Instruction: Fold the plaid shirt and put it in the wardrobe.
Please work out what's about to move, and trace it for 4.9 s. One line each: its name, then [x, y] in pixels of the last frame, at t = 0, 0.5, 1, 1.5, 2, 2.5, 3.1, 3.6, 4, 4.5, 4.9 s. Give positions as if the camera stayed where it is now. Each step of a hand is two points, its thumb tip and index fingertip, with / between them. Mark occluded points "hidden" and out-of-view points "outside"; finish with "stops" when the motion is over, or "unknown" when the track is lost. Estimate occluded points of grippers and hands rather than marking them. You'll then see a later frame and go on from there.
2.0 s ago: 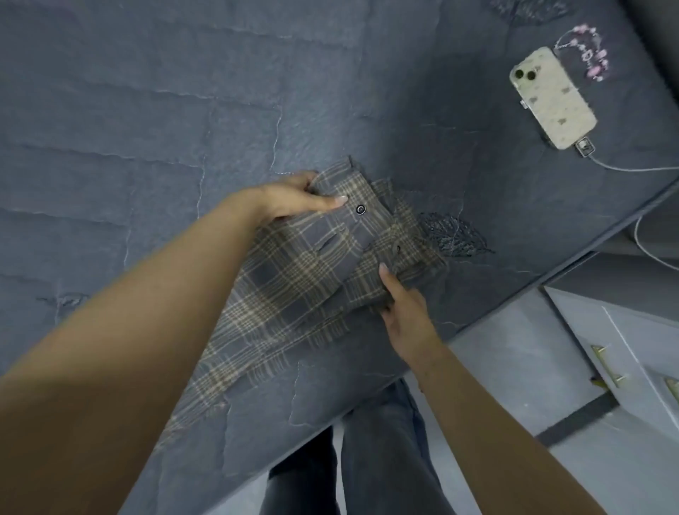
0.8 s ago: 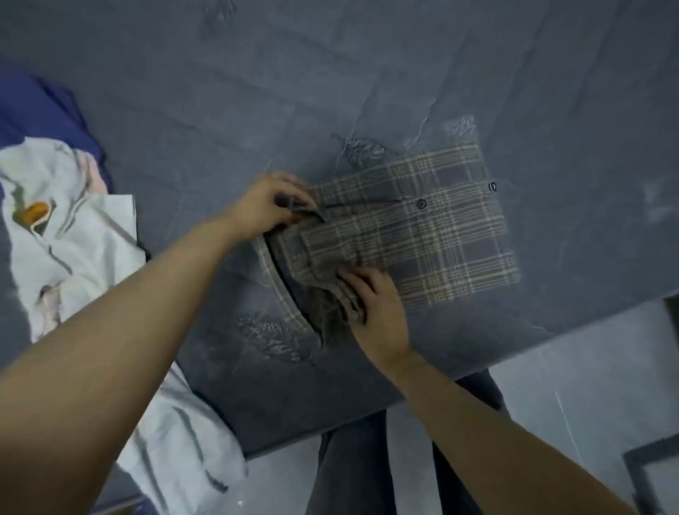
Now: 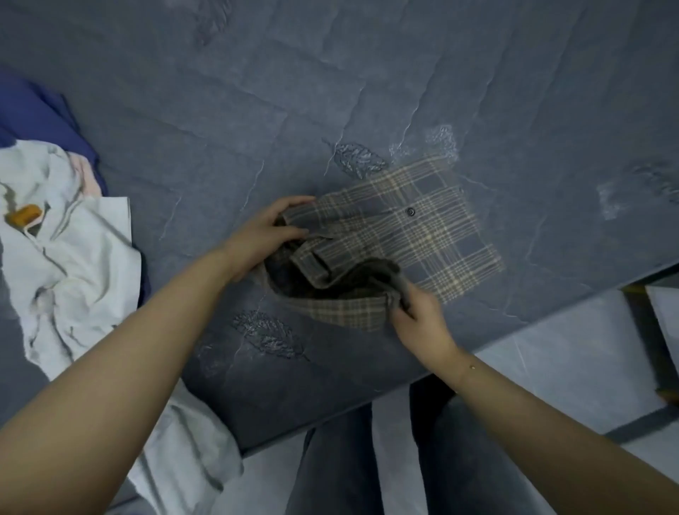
grey and tan plaid shirt: [387, 242] [406, 250] [375, 230] [371, 248] [374, 243] [373, 243] [381, 244] [374, 241] [373, 246] outside hidden
left hand: [306, 233]/[316, 203] [317, 97]/[335, 118] [307, 306]/[311, 312] [291, 345]/[298, 348] [296, 277]/[303, 286] [313, 251]/[311, 268] [390, 208]/[387, 177] [325, 203]/[304, 197] [353, 236]/[341, 232] [654, 376]/[597, 295] unknown
right hand: [391, 297]/[371, 288] [489, 155]/[469, 158] [421, 322]/[421, 328] [420, 349]/[430, 362] [428, 282]/[437, 303] [425, 252]/[423, 268] [405, 193]/[410, 166] [436, 228]/[441, 221] [400, 237]/[406, 226] outside unknown

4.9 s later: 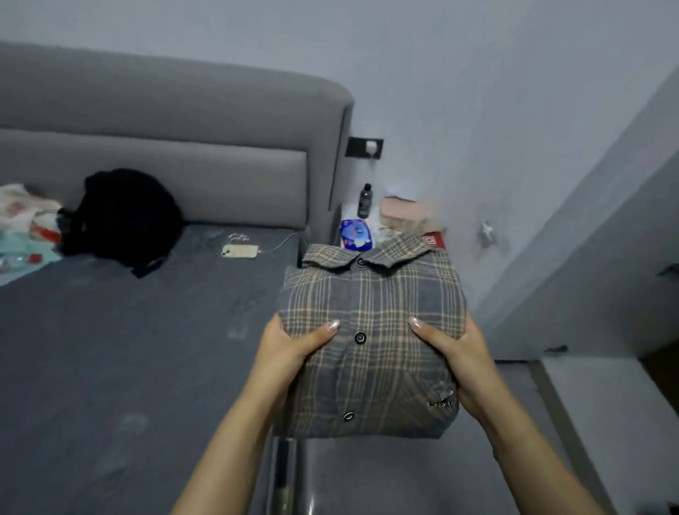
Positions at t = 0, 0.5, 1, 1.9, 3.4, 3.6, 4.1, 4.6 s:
grey and tan plaid shirt: [369, 340] outside outside hidden outside outside outside outside
left hand: [337, 327]/[323, 310] outside outside unknown
right hand: [412, 325]/[423, 298] outside outside unknown

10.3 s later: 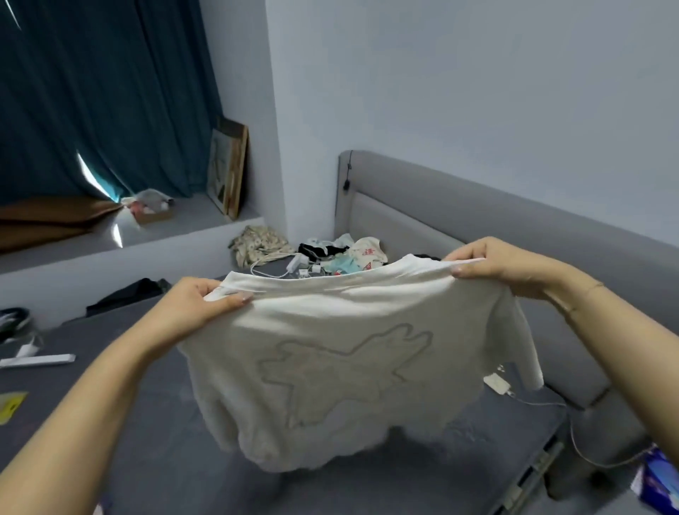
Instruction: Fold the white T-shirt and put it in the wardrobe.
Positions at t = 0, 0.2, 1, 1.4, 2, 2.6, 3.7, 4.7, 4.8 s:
white printed T-shirt: [350, 366] [350, 364] [485, 363] [588, 357] [644, 331] [572, 342] outside [324, 479] [326, 484]
left hand: [250, 293]/[249, 303] [238, 268]/[257, 283] [395, 225]/[398, 235] [498, 220]/[494, 234] [580, 217]/[555, 242] [507, 301]/[503, 328] outside outside outside
right hand: [441, 274]/[444, 284] [438, 272]/[457, 288] [546, 264]/[550, 267] [600, 320]/[616, 332] [656, 192]/[662, 217] [489, 202]/[510, 207] [185, 491]/[189, 477] outside [412, 507]/[408, 513]

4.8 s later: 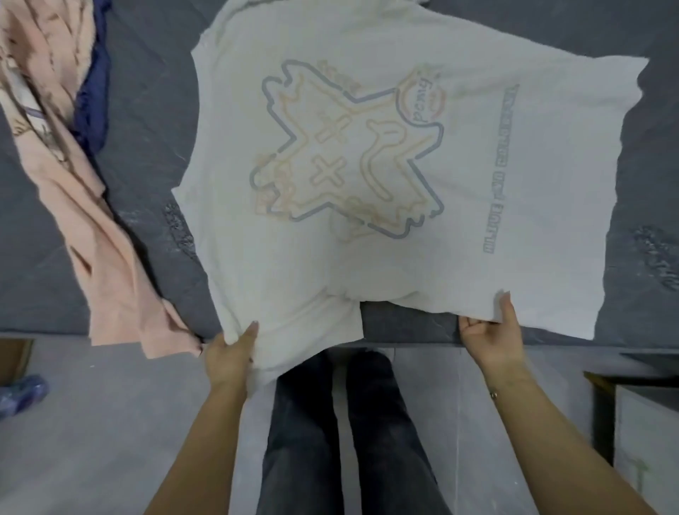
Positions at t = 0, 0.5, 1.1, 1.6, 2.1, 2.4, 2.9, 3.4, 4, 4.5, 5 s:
white printed T-shirt: [398, 175] [399, 172] [397, 177] [403, 177] [404, 176] [401, 180] [399, 176] [427, 144] [428, 142] [410, 139] [396, 144]
left hand: [258, 321]/[251, 325] [213, 295]/[213, 300] [234, 315]/[220, 320] [366, 324]/[336, 309] [322, 352]/[335, 343] [383, 325]/[390, 286] [349, 309]/[366, 304] [370, 187]/[372, 187] [438, 214]/[447, 188] [444, 224]/[445, 190] [249, 264]/[236, 266]
right hand: [499, 285]/[482, 281] [563, 292]/[546, 289] [574, 331]/[563, 327] [578, 329]/[594, 337] [592, 336]/[587, 338] [553, 315]/[537, 317] [562, 327]/[552, 325] [623, 238]/[611, 236] [540, 232]/[545, 202] [560, 218]/[585, 191] [361, 253]/[392, 238]

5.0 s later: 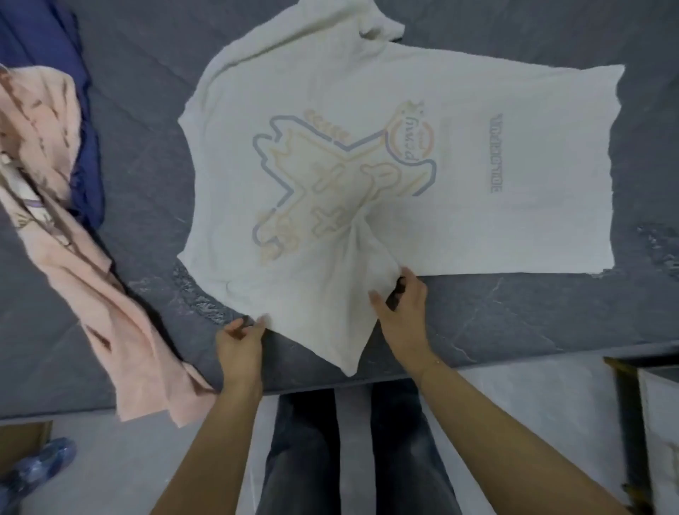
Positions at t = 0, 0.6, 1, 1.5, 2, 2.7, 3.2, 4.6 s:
white printed T-shirt: [387, 181] [339, 164] [343, 152] [357, 153] [366, 152] [369, 145] [373, 161] [383, 164]
left hand: [261, 317]/[248, 320] [227, 248]/[223, 265] [197, 237]/[190, 226] [179, 260]/[179, 261] [261, 216]/[252, 224] [230, 151]/[232, 152] [240, 235]/[220, 229] [337, 204]/[334, 189]
right hand: [370, 292]/[396, 270] [335, 221]/[335, 224] [304, 171]/[303, 170] [311, 288]/[321, 242] [353, 209]/[359, 200] [351, 118]/[352, 125] [334, 266]/[339, 255] [539, 225]/[536, 196]

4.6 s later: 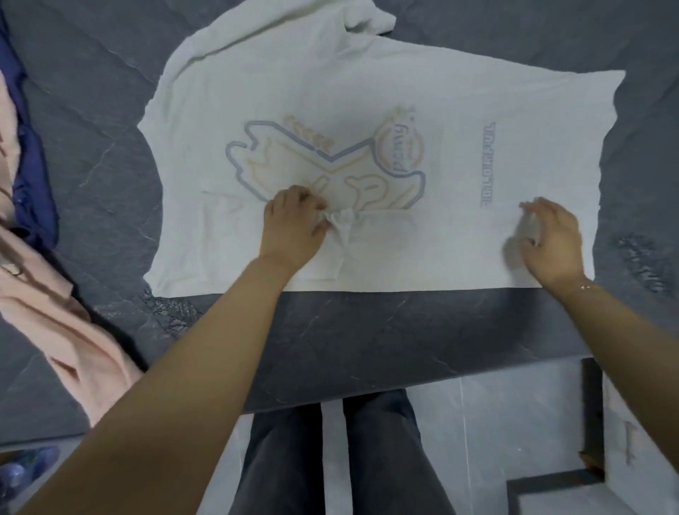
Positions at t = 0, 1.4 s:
white printed T-shirt: [371, 175] [394, 162]
left hand: [323, 220]/[319, 202] [445, 191]/[441, 177]
right hand: [529, 242]/[528, 211] [556, 218]/[565, 188]

